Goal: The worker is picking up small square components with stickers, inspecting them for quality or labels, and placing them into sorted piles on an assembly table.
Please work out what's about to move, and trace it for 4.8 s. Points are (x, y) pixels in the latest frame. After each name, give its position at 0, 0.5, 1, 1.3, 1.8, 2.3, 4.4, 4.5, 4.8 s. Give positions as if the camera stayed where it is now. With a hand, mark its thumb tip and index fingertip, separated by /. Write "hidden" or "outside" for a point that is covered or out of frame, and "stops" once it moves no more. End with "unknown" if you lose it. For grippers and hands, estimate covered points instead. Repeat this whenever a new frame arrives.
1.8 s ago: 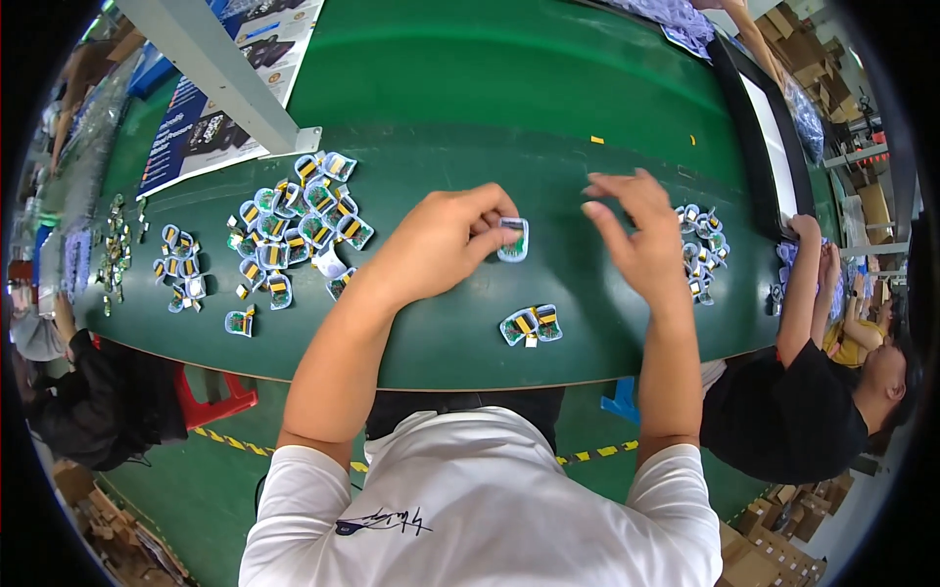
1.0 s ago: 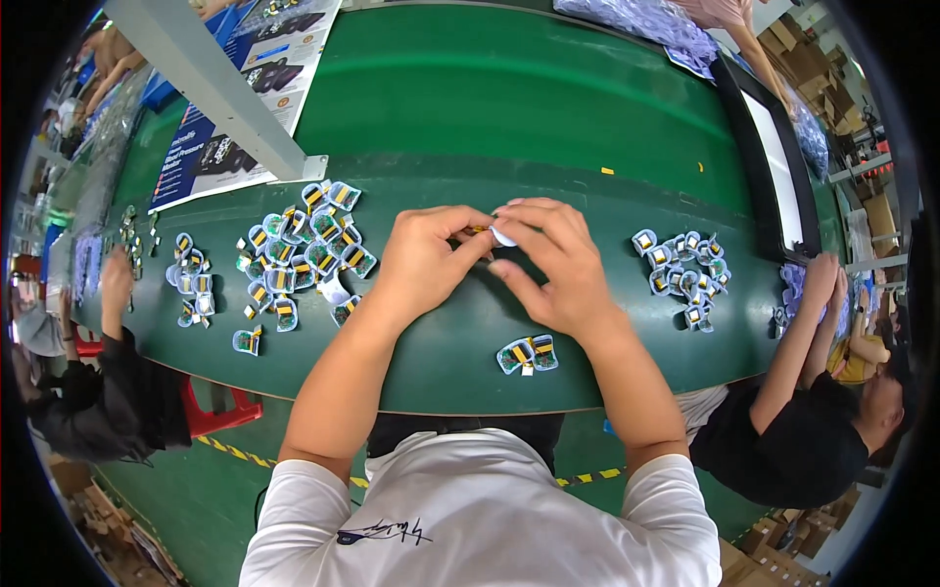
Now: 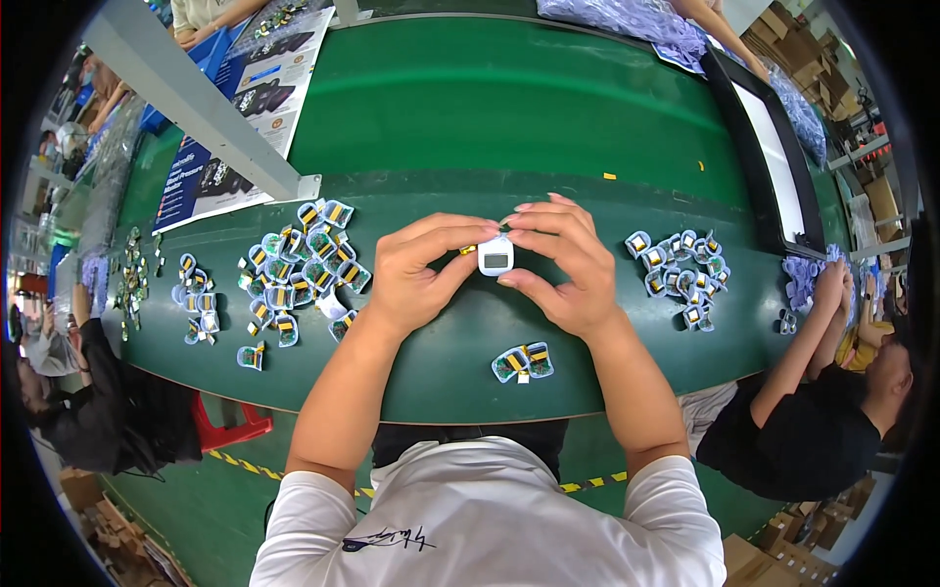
small pale blue square casing with circuit board: (496, 255) (495, 256) (495, 243) (493, 242) (510, 256) (513, 267) (511, 269) (510, 269) (506, 260)
left hand: (478, 254)/(492, 233) (479, 252)/(493, 231) (493, 248)/(499, 245) (490, 246)/(496, 243) (495, 251)/(499, 236) (490, 260)/(502, 246) (491, 267)/(500, 252) (491, 267)/(500, 252) (493, 260)/(499, 241)
right hand: (501, 280)/(512, 239) (502, 277)/(513, 241) (509, 260)/(503, 241) (504, 260)/(495, 239) (522, 247)/(523, 242) (520, 258)/(525, 259) (517, 259)/(520, 261) (518, 258)/(521, 261) (515, 253)/(518, 250)

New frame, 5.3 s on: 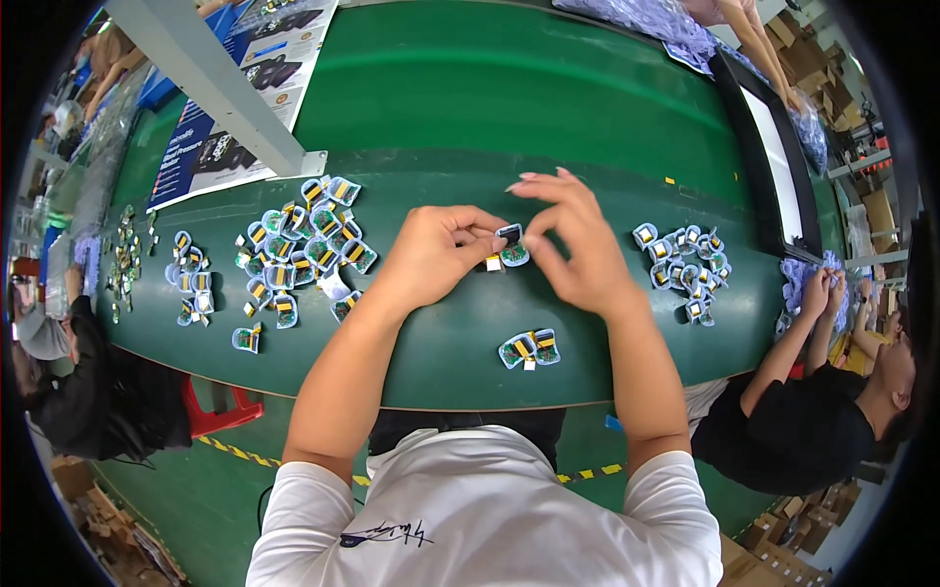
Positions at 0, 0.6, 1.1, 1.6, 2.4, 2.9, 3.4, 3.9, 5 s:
small pale blue square casing with circuit board: (511, 245) (503, 226) (505, 227) (500, 221) (504, 229) (505, 230) (510, 232) (503, 217) (497, 200)
left hand: (495, 245)/(500, 232) (489, 224)/(494, 207) (487, 229)/(495, 202) (490, 221)/(497, 204) (494, 225)/(502, 209) (492, 228)/(502, 211) (493, 233)/(505, 214) (492, 223)/(496, 200) (480, 205)/(484, 178)
right hand: (529, 231)/(532, 222) (522, 228)/(519, 218) (502, 261)/(502, 247) (509, 241)/(512, 229) (517, 226)/(517, 221) (518, 229)/(519, 223) (518, 231)/(521, 223) (534, 220)/(533, 201) (539, 204)/(525, 172)

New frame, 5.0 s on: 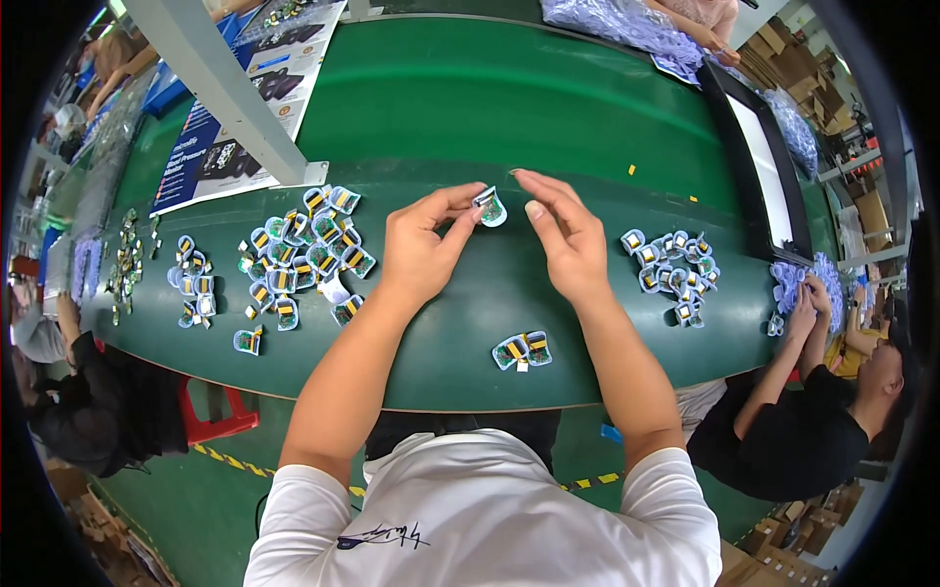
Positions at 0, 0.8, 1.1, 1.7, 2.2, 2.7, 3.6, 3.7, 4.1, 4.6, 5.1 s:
small pale blue square casing with circuit board: (489, 207) (632, 234) (634, 247) stops
small pale blue square casing with circuit board: (510, 351) (511, 340) (496, 332) (490, 228) (493, 230) (485, 236) stops
left hand: (473, 212)/(477, 187) (508, 343)/(518, 315) (496, 325)/(500, 308) (484, 221)/(485, 191) (473, 235)/(486, 220) (465, 235)/(485, 218) stops
right hand: (529, 210)/(515, 180) (630, 227)/(637, 209) (613, 224)/(622, 191) (507, 224)/(499, 204) (496, 267)/(482, 238) (522, 223)/(513, 210) (488, 262)/(490, 240) (492, 261)/(499, 233) (490, 262)/(498, 226) (491, 260)/(498, 227) (491, 264)/(466, 256)

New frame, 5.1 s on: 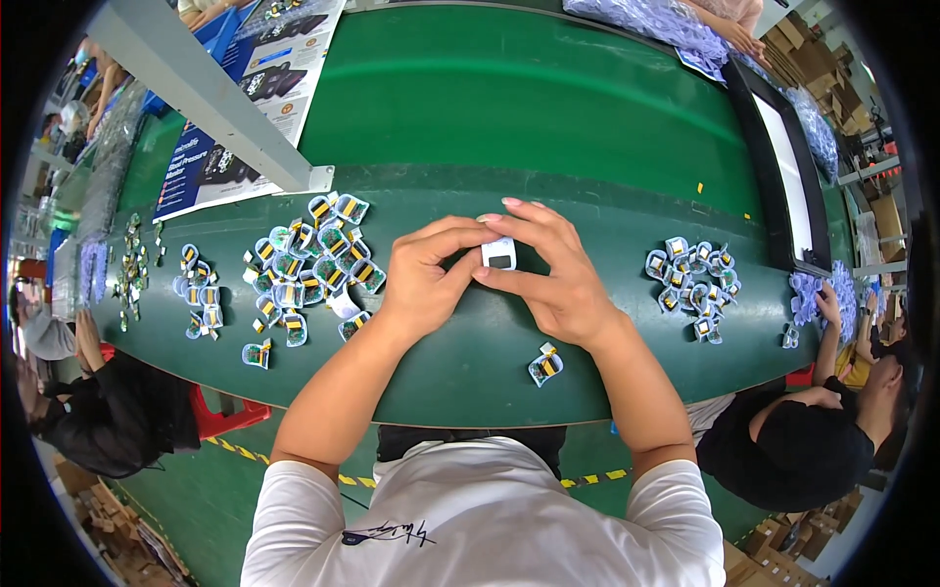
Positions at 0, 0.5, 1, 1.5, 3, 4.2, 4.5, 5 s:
left hand: (478, 252)/(495, 234) (488, 255)/(502, 234) (495, 245)/(505, 252) (490, 242)/(504, 245) (493, 248)/(505, 254) (493, 261)/(497, 247) (484, 268)/(490, 252) (480, 238)/(488, 223)
right hand: (508, 280)/(481, 274) (513, 265)/(516, 245) (515, 261)/(503, 239) (509, 263)/(504, 245) (518, 255)/(517, 226) (518, 257)/(520, 255) (502, 270)/(497, 260) (613, 158)/(598, 136)

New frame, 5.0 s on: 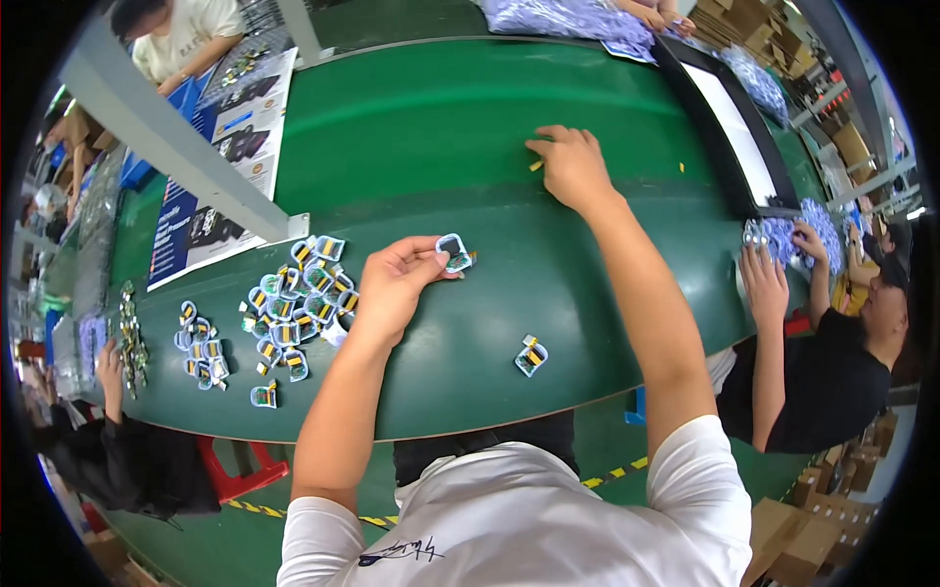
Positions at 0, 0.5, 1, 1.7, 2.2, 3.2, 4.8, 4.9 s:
small pale blue square casing with circuit board: (454, 254) (441, 242) (445, 254) (461, 266) (459, 259) (437, 237) (481, 262) (485, 269)
left hand: (443, 254)/(448, 241) (430, 246)/(440, 233) (443, 254)/(446, 241) (454, 268)/(467, 252) (457, 266)/(463, 247) (432, 250)/(431, 222) (460, 263)/(450, 219) (467, 267)/(455, 219)
right hand: (553, 156)/(535, 140) (483, 248)/(472, 219) (474, 274)/(465, 267) (479, 265)/(477, 256) (487, 250)/(483, 240) (470, 277)/(451, 234) (501, 247)/(489, 222) (499, 256)/(488, 232)

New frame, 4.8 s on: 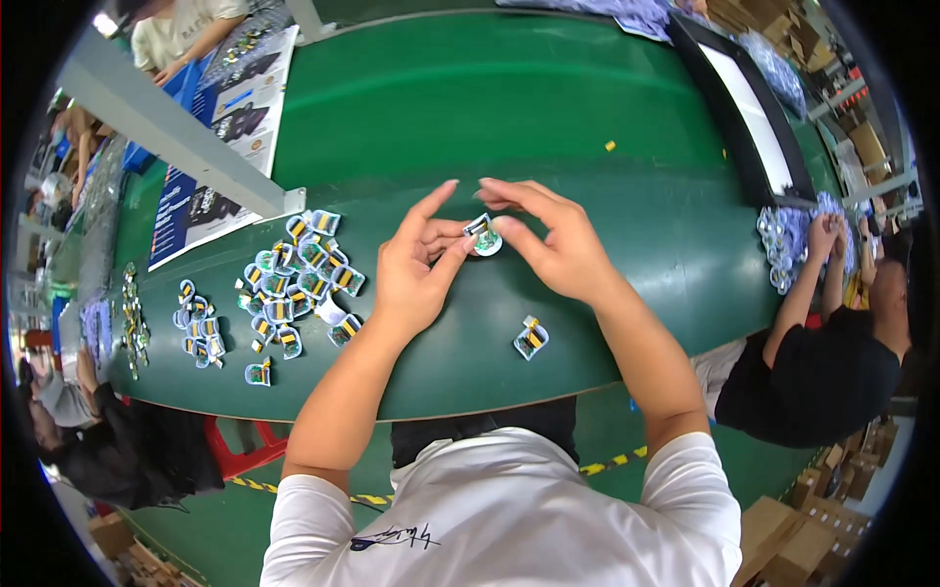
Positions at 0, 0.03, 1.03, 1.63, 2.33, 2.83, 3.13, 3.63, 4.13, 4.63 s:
small pale blue square casing with circuit board: (483, 235) (487, 242) (667, 252) stops
small pale blue square casing with circuit board: (530, 339) (530, 339) (500, 277) (486, 236) (475, 242) (475, 244) (468, 250) (468, 247) (462, 231) (462, 232)
left hand: (464, 236)/(456, 191) (471, 241)/(460, 190) (498, 269)/(502, 256) (475, 253)/(472, 255) (465, 247)/(472, 241) (451, 240)/(462, 218) (449, 244)/(461, 224) (450, 242)/(461, 223) (454, 239)/(458, 222) (456, 233)/(462, 235)
right hand: (507, 221)/(496, 194) (505, 230)/(494, 205) (529, 264)/(524, 239) (499, 231)/(499, 217) (490, 250)/(478, 226) (492, 255)/(480, 219) (473, 276)/(471, 233) (472, 273)/(470, 231) (474, 268)/(472, 227) (469, 259)/(461, 226)

